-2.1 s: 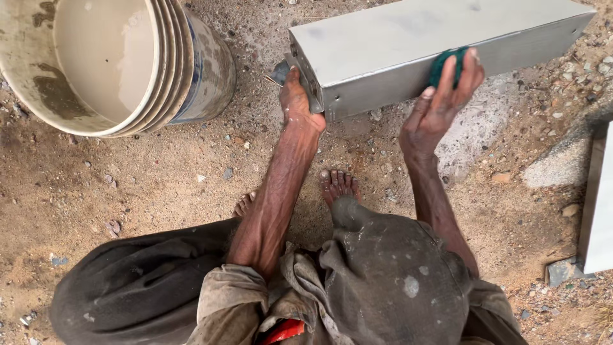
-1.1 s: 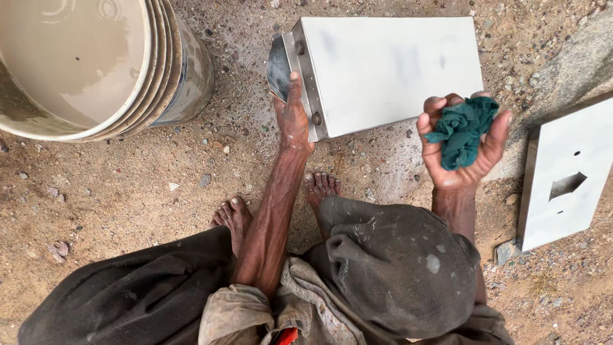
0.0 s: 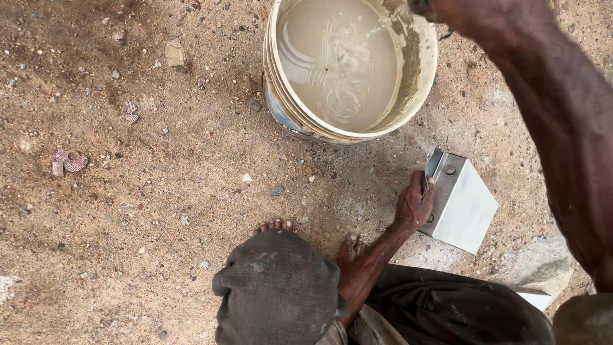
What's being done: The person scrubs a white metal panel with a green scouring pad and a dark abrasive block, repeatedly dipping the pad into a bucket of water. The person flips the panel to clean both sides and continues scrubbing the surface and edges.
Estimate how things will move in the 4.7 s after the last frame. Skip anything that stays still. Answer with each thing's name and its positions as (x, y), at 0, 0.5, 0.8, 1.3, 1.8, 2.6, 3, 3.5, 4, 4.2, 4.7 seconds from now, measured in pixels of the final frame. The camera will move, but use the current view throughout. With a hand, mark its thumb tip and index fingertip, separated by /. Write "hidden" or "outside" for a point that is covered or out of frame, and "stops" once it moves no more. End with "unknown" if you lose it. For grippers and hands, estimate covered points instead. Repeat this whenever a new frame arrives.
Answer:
long white metal box: (460, 203) (461, 204) (460, 205) (458, 205) (465, 204) (463, 208) (433, 204) (415, 206) (412, 206) (417, 207) (418, 207)
green scouring cloth: (421, 8) (391, 47) (417, 63) (414, 44) (434, 36) (458, 82) (498, 229) (415, 206) (400, 183) (393, 173) hidden
dark sandpaper piece: (433, 164) (435, 163) (429, 163) (433, 161) (443, 165) (436, 171) (390, 163) (353, 153) (349, 152) (352, 154) (354, 156)
left hand: (433, 177)/(428, 174) (436, 176)/(428, 173) (430, 175)/(423, 170) (435, 172)/(428, 168) (443, 181)/(436, 177) (432, 188)/(426, 183) (394, 178)/(382, 167) (358, 171)/(342, 159) (359, 170)/(339, 158) (361, 171)/(345, 160) (365, 172)/(344, 162)
right hand: outside/(399, 13) (370, 22)/(369, 42) (428, 18)/(397, 22) (418, 14)/(410, 21) (404, 3)/(415, 31) (461, 71)/(442, 50) (499, 217)/(510, 198) (407, 229)/(414, 209) (440, 209)/(456, 199) (383, 196)/(398, 175) (437, 185)/(450, 173)

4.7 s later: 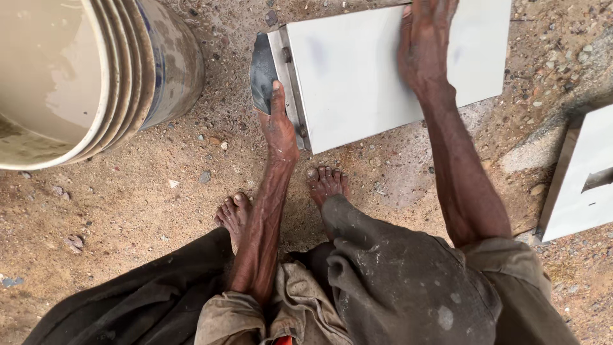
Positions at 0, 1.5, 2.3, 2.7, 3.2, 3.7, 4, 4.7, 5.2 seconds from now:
long white metal box: (388, 69) (365, 68) (382, 63) (396, 64) outside outside outside outside outside
green scouring cloth: hidden (495, 22) (382, 172) (382, 145) (454, 0) outside outside outside (339, 96)
dark sandpaper piece: (262, 72) (246, 75) (257, 63) (274, 56) outside outside outside (256, 49) (337, 67)
left hand: (278, 85)/(269, 82) (257, 87)/(262, 83) (274, 78)/(261, 78) (292, 74)/(264, 61) outside outside outside (245, 47)/(243, 49) (332, 66)/(335, 60)
right hand: (404, 13)/outside (474, 28)/outside (398, 145)/(384, 130) (413, 127)/(396, 120) outside outside outside outside (421, 106)/(430, 87)

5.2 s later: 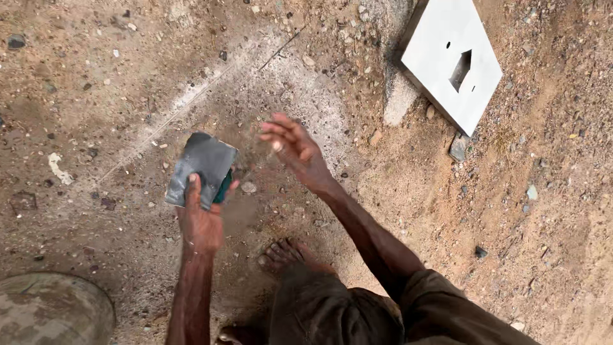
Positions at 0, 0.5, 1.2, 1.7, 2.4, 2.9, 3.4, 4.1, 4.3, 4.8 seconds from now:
green scouring cloth: (224, 187) (184, 232) (180, 271) outside outside outside (0, 341) (195, 185) (189, 181) (147, 211)
dark sandpaper piece: (201, 170) (208, 249) (211, 282) (90, 343) outside outside outside (200, 326) (154, 249) (169, 250)
white metal panel with arrow cutout: (455, 63) (453, 50) (456, 48) (258, 92) (207, 153) stops
left hand: (195, 178)/(195, 163) (198, 252)/(199, 240) (198, 294)/(199, 270) outside/(64, 330) outside outside outside outside/(191, 314) (146, 261)/(167, 252) (165, 265)/(172, 247)
right hand: (289, 144)/(285, 117) (427, 99)/(448, 76) (433, 97)/(455, 74) (309, 143)/(290, 111) (97, 298)/(56, 261) outside (11, 344)/(2, 321) (200, 194)/(179, 177) (197, 187)/(171, 177) (146, 208)/(118, 218)

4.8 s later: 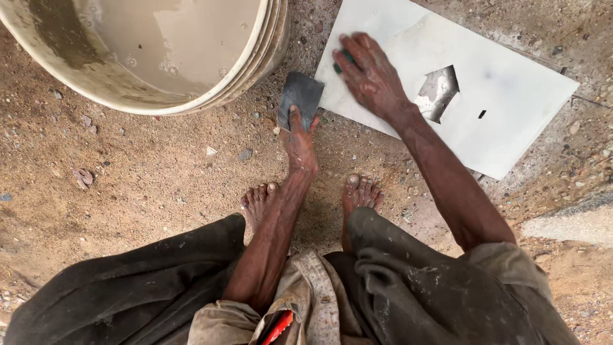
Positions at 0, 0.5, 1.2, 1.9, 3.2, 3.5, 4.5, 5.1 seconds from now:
green scouring cloth: (342, 62) (324, 84) (566, 80) (519, 120) (438, 137) (506, 161) hidden (494, 202)
dark sandpaper piece: (300, 100) (289, 108) (310, 105) (311, 101) (295, 87) (298, 90) (406, 120) (471, 162)
white metal panel with arrow cutout: (441, 88) (441, 88) (428, 88) (430, 90) (425, 92) (420, 92) (435, 97) (435, 97)
left hand: (292, 104)/(296, 100) (279, 112)/(287, 98) (302, 107)/(290, 119) (306, 109)/(293, 99) (291, 91)/(261, 107) (296, 96)/(262, 106) (404, 122)/(394, 110) (502, 197)/(516, 190)
right hand: (340, 60)/(332, 40) (326, 76)/(315, 58) (566, 63)/(596, 41) (522, 103)/(545, 83) (428, 131)/(434, 114) (496, 157)/(510, 141) (420, 134)/(417, 122) (458, 164)/(485, 162)

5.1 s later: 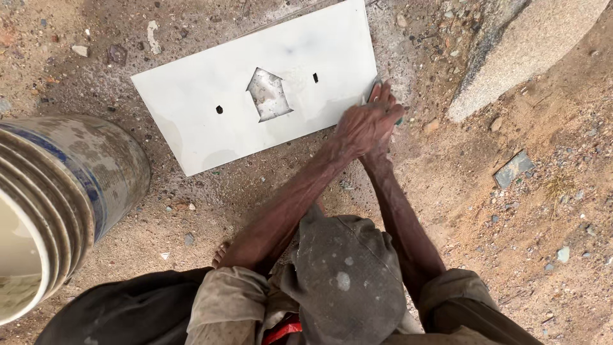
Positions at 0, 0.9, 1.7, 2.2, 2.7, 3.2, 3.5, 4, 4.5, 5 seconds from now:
green scouring cloth: (398, 121) hidden hidden (315, 72) (315, 83) (313, 83) (313, 82) (311, 85) stops
dark sandpaper piece: (370, 96) (340, 17) (334, 23) (346, 37) (357, 110) (353, 110) (352, 94) (357, 120) (340, 81) (317, 31)
left hand: (401, 112)/(406, 98) (328, 86)/(328, 56) (322, 87)/(325, 66) (324, 88)/(325, 66) (316, 87)/(322, 66) (314, 89)/(319, 68) (316, 90)/(320, 68) (313, 93)/(318, 69) (315, 92)/(315, 66) (315, 90)/(314, 73)
right hand: (361, 106)/(380, 87) (336, 47)/(359, 29) (328, 36)/(354, 18) (331, 46)/(358, 30) (340, 94)/(367, 82) (339, 96)/(360, 82) (339, 87)/(361, 73) (338, 98)/(361, 84) (325, 81)/(352, 66) (312, 54)/(335, 35)

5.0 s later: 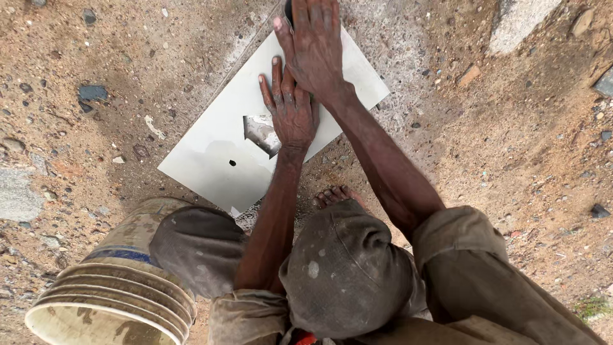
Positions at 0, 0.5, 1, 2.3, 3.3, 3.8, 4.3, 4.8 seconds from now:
green scouring cloth: (306, 81) (304, 83) (303, 84) (309, 77) (241, 76) (268, 138) hidden hidden
dark sandpaper piece: (291, 13) (307, 25) (361, 101) (348, 65) (295, 53) (267, 47) (228, 89) (195, 134)
left hand: (316, 80)/(305, 68) (313, 86)/(304, 67) (312, 88)/(305, 72) (318, 81)/(307, 61) (248, 67)/(232, 51) (281, 139)/(271, 133) (300, 119)/(288, 102) (309, 114)/(294, 92)
right hand: (296, 43)/(314, 4) (296, 47)/(318, 10) (338, 97)/(364, 64) (333, 75)/(353, 40) (277, 23)/outside (267, 66)/(249, 21) (239, 105)/(216, 76) (219, 135)/(190, 118)

